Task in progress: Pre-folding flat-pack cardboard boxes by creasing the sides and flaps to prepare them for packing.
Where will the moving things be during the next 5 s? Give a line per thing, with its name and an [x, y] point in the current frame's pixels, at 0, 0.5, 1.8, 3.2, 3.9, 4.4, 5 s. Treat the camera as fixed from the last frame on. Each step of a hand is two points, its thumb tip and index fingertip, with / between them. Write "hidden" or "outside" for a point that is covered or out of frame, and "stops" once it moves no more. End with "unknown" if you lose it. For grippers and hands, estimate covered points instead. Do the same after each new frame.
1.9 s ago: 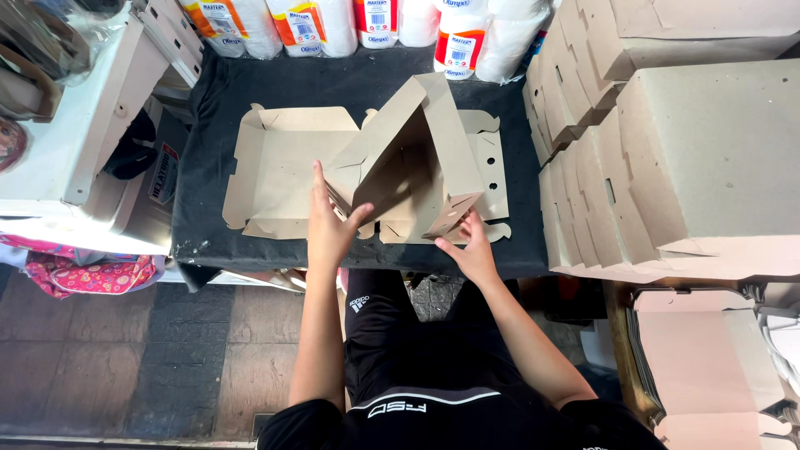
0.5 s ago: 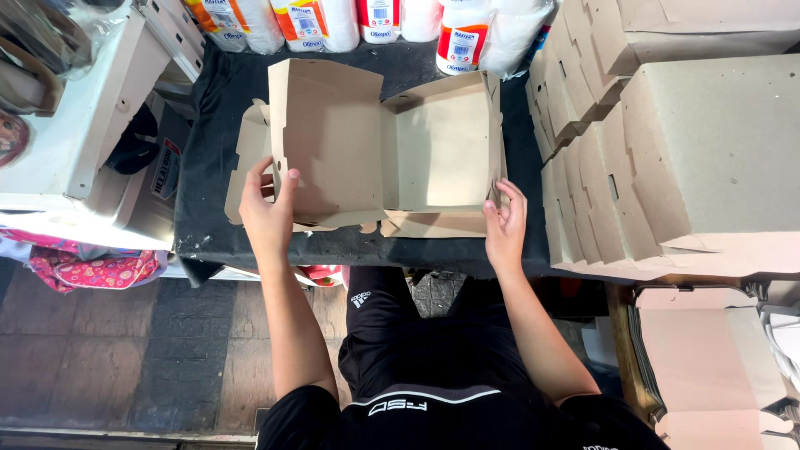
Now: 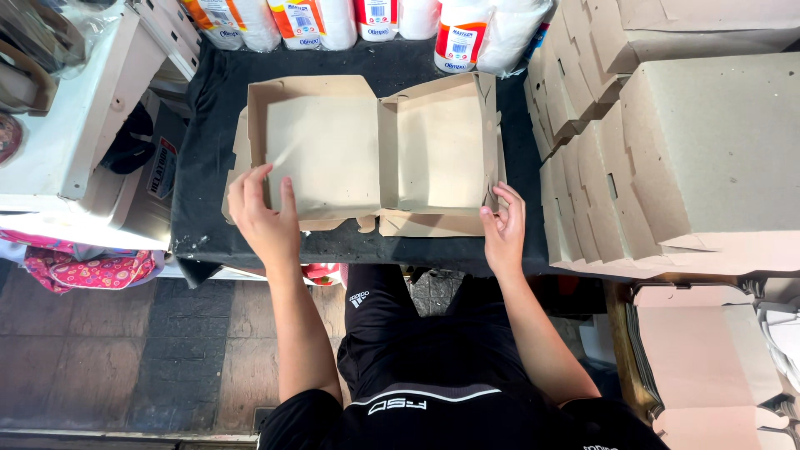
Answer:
brown cardboard clamshell box: [375, 148] [379, 150] [372, 156] [381, 156] [369, 163] stops
left hand: [286, 177]/[272, 164] [451, 210]/[447, 195] [463, 211]/[459, 204] [440, 223]/[437, 198] [445, 151]/[442, 146] [443, 149]/[446, 150] [443, 153]/[446, 159]
right hand: [486, 207]/[495, 189] [466, 223]/[484, 200] [460, 235]/[478, 211] [461, 247]/[481, 209] [450, 266]/[463, 224] stops

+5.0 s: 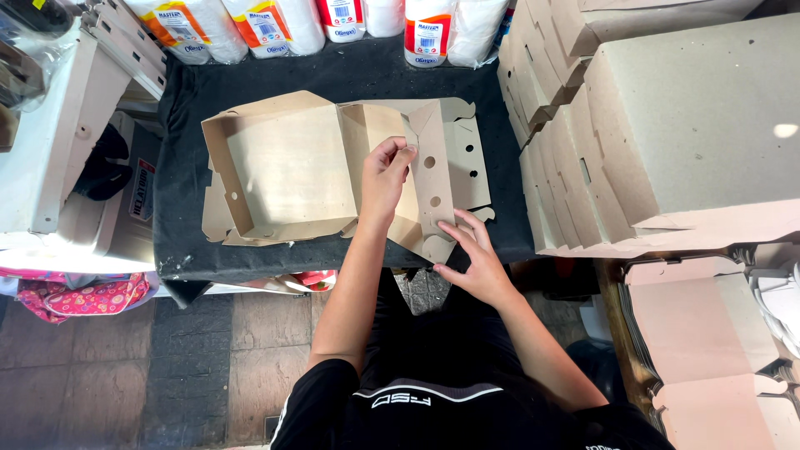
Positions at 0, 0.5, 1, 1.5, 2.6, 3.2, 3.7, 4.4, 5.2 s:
brown cardboard clamshell box: [340, 170] [340, 171] [337, 171] [338, 173] [383, 174] [395, 193] [395, 194] [394, 193] [392, 188]
left hand: [411, 151]/[416, 156] [414, 152]/[412, 158] [425, 147]/[427, 144] [418, 141]/[422, 129] [403, 240]/[407, 234] [418, 250]/[424, 248] [422, 250]/[431, 253] [418, 252]/[428, 250] [417, 251]/[426, 247]
right hand: [434, 267]/[439, 222] [436, 268]/[440, 223] [437, 264]/[439, 226] [433, 260]/[452, 230] [498, 234]/[507, 214] [465, 253]/[484, 216] [444, 258]/[463, 225] [441, 257]/[461, 225] [440, 251]/[457, 228]

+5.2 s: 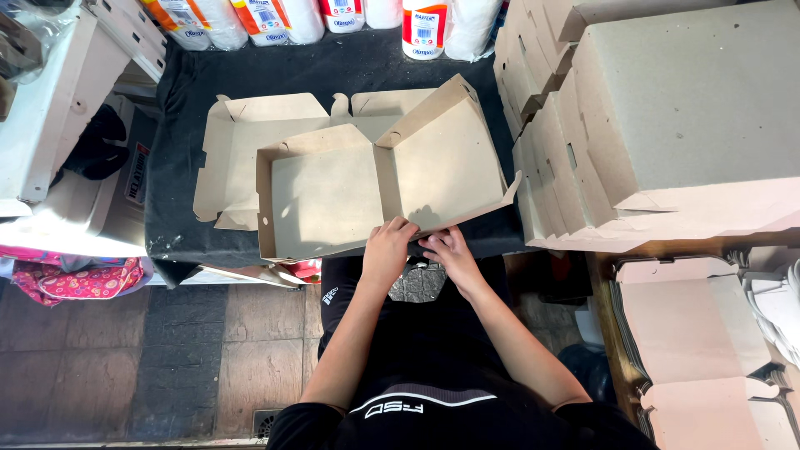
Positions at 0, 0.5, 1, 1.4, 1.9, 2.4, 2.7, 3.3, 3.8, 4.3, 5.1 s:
brown cardboard clamshell box: [382, 175] [385, 177] [361, 178] [357, 178] [364, 178] [366, 179] [366, 176] [367, 180] stops
left hand: [405, 238]/[414, 235] [353, 252]/[356, 243] [307, 251]/[317, 248] [350, 186]/[349, 170] [376, 143]/[373, 137] [380, 141]/[378, 137] [382, 139]/[379, 137] [382, 149]/[369, 125] [411, 183]/[402, 165] [429, 237]/[425, 204] [403, 250]/[407, 230]
right hand: [428, 238]/[447, 217] [425, 245]/[421, 244] [422, 228]/[419, 227] [411, 234]/[413, 230] [417, 234]/[423, 237] [418, 234]/[426, 237] [417, 238]/[423, 238] [423, 235]/[425, 229] [432, 232]/[441, 222] [458, 236]/[461, 227] [420, 240]/[416, 237]

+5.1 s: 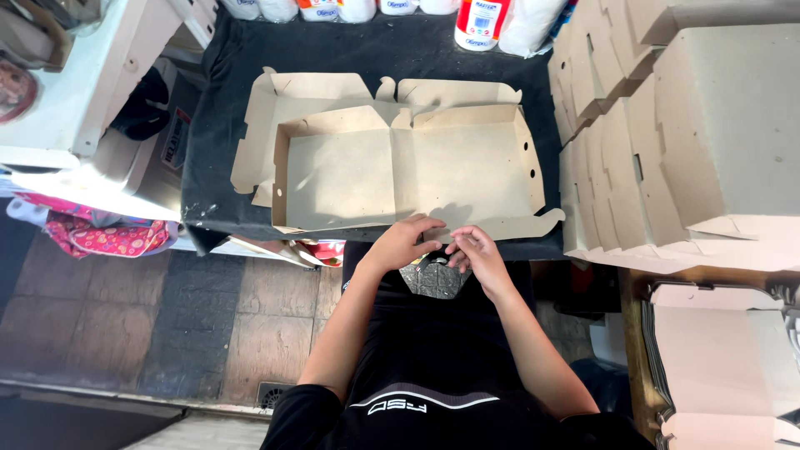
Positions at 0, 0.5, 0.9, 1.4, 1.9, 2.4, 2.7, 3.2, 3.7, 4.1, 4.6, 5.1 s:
brown cardboard clamshell box: [405, 171] [398, 177] [395, 175] [397, 176] [397, 175] [396, 177] [396, 175] [394, 176] [394, 177] [396, 178] [395, 174] [388, 175]
left hand: [440, 246]/[445, 226] [300, 234]/[299, 223] [295, 230]/[295, 228] [299, 230]/[302, 232] [297, 230]/[304, 231] [301, 227]/[309, 230] [302, 230]/[310, 233] [297, 227]/[307, 230] [290, 143]/[285, 125] [289, 139]/[286, 135] [282, 146]/[269, 136] [329, 200]/[310, 179]
right hand: [457, 237]/[452, 234] [395, 232]/[389, 228] [380, 213]/[377, 207] [387, 223]/[386, 214] [382, 222]/[383, 214] [384, 213]/[383, 209] [384, 209]/[382, 207] [386, 206]/[384, 207] stops

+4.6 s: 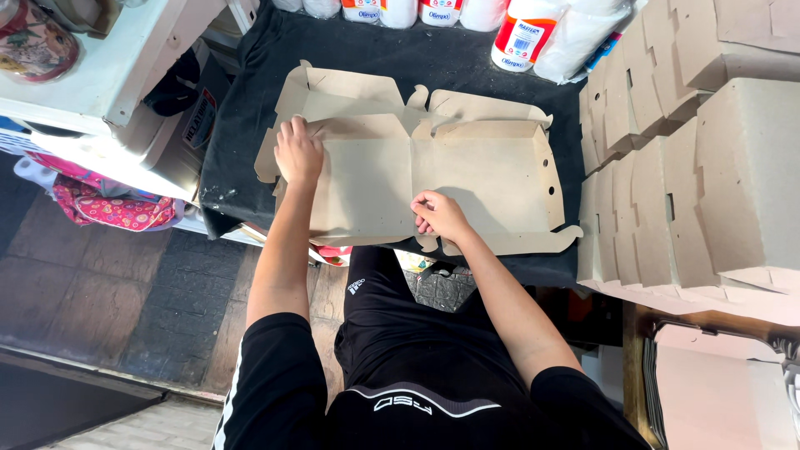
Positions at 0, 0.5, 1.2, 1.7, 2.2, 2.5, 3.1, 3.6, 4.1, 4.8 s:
brown cardboard clamshell box: [422, 183] [418, 181] [415, 170] [409, 148] [407, 154] [407, 153] [407, 152] [411, 146] [408, 149] [408, 155]
left hand: [312, 141]/[301, 129] [355, 200]/[339, 176] [330, 226]/[349, 212] [312, 183]/[325, 168] [341, 211]/[321, 180] [343, 213]/[320, 179] [380, 197]/[367, 173] [401, 197]/[393, 177] [454, 188]/[450, 170] [491, 185]/[484, 163]
right hand: [415, 208]/[411, 208] [415, 209]/[411, 210] [436, 256]/[433, 225] [450, 233]/[443, 208] [461, 223]/[447, 204] [463, 218]/[446, 202] [466, 225]/[442, 205] [471, 211]/[451, 196] [460, 214]/[461, 206] [528, 104]/[529, 90]

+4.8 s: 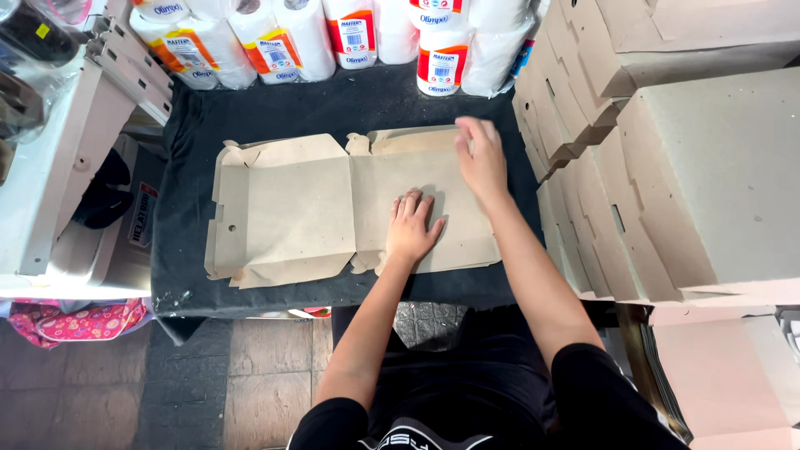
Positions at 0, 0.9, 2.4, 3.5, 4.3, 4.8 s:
brown cardboard clamshell box: [725, 181] [725, 181] [725, 181] [725, 181] [785, 222] [578, 253]
left hand: [445, 220]/[433, 199] [446, 220]/[433, 192] [446, 224]/[433, 203] [443, 224]/[432, 206] [443, 224]/[433, 207] [439, 289]/[435, 261]
right hand: [459, 140]/[457, 125] outside [512, 119]/[515, 90] [672, 332]/[748, 318] [699, 321]/[736, 332] [629, 429]/[694, 442]

